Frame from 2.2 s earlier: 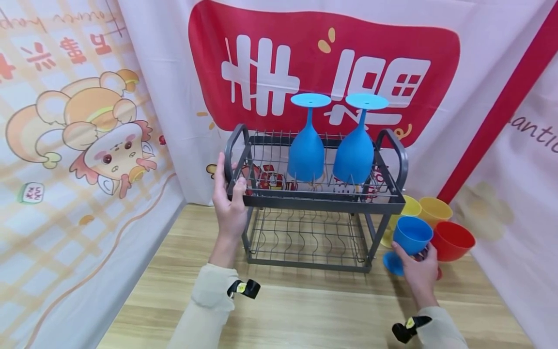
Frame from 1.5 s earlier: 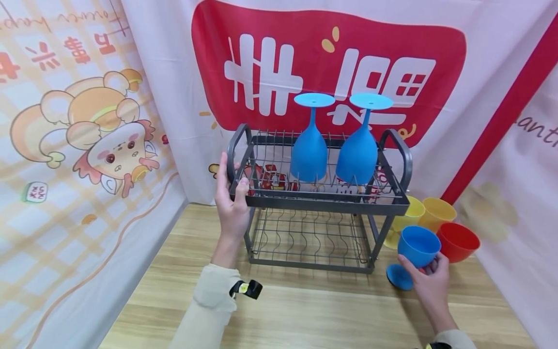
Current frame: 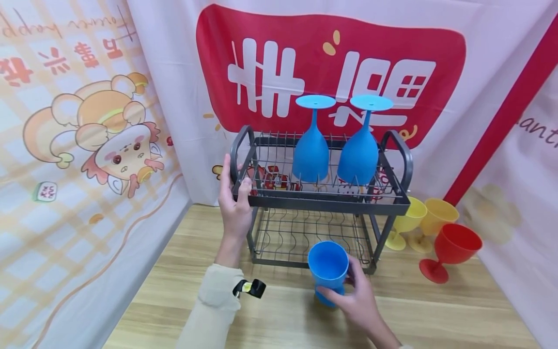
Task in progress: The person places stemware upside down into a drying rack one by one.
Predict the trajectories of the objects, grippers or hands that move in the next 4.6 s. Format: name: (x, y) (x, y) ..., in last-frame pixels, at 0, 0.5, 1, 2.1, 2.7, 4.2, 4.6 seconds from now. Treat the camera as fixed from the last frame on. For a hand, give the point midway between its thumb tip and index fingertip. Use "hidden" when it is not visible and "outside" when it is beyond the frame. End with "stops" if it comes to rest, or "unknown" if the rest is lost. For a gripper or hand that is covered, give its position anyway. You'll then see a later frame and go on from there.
blue plastic goblet: (329, 271) (323, 273) (328, 270) (322, 267) (320, 248) (319, 259) (332, 263)
left hand: (234, 166) (231, 185) (278, 239) (310, 261) (303, 246) (314, 264) (296, 251)
right hand: (324, 270) (318, 271) (324, 270) (313, 268) (324, 265) (317, 261) (328, 262)

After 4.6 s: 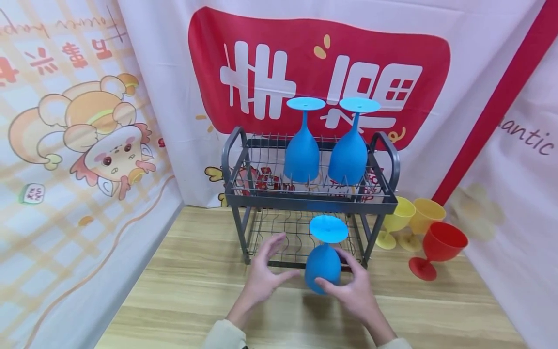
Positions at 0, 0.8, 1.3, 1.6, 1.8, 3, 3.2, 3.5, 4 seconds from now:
blue plastic goblet: (323, 262) (402, 257) (430, 213) (441, 198) (440, 186) (316, 156) (299, 155) (290, 150) (268, 140)
left hand: (289, 251) (225, 170) stops
right hand: (319, 261) (400, 253) (425, 214) (436, 195) (433, 185) (313, 158) (294, 157) (286, 151) (265, 141)

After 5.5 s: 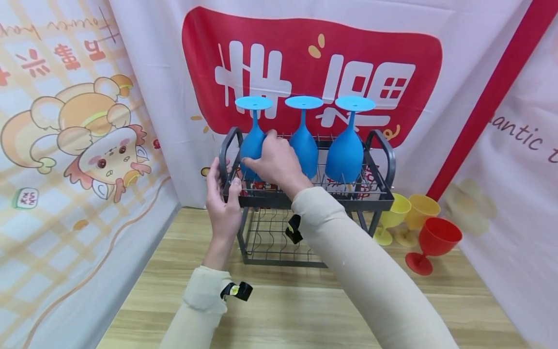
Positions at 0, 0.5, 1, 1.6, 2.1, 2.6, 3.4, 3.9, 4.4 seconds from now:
right hand: (251, 152) (255, 148) (284, 155) (373, 172) (433, 199) (458, 224) (441, 238) (435, 239) (433, 240)

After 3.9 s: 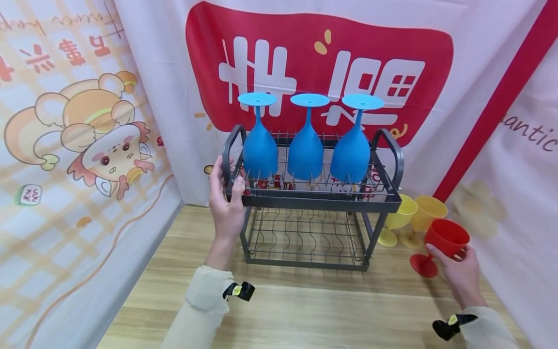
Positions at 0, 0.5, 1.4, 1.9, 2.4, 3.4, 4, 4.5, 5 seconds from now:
red plastic goblet: (443, 242) (442, 245) (437, 246) (402, 250) (364, 253) (325, 259) (315, 258) (314, 262) (314, 250)
left hand: (228, 167) (228, 166) (228, 166) (228, 166) (228, 167) (223, 196) (300, 251) (303, 257) (298, 247)
right hand: (442, 241) (440, 243) (431, 245) (400, 249) (361, 253) (318, 260) (308, 259) (307, 263) (315, 261)

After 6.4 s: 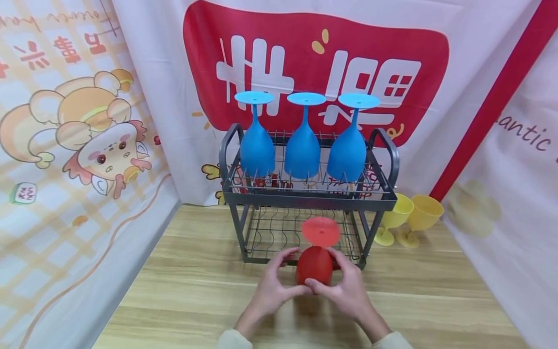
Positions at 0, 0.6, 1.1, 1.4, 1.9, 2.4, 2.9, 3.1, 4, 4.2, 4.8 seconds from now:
red plastic goblet: (316, 264) (327, 268) (328, 270) (328, 259) (334, 229) (338, 225) (338, 223) stops
left hand: (300, 265) (235, 236) (243, 240) stops
right hand: (309, 263) (320, 266) (322, 266) (323, 255) (329, 225) (334, 224) (335, 222) (335, 222) (336, 231) (339, 242) (377, 249)

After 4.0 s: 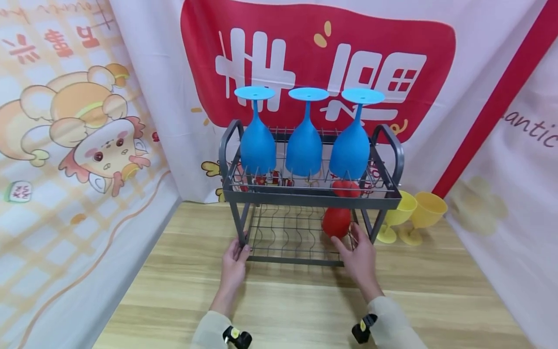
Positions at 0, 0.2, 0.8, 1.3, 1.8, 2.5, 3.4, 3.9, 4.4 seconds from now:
light yellow plastic goblet: (398, 212) (398, 212) (398, 212) (398, 212) (399, 212) (398, 211) (398, 220) (406, 236) (403, 252)
right hand: (338, 229) (341, 241) (380, 247) (391, 229) (389, 220) (388, 213) (392, 218) (400, 234) (396, 251)

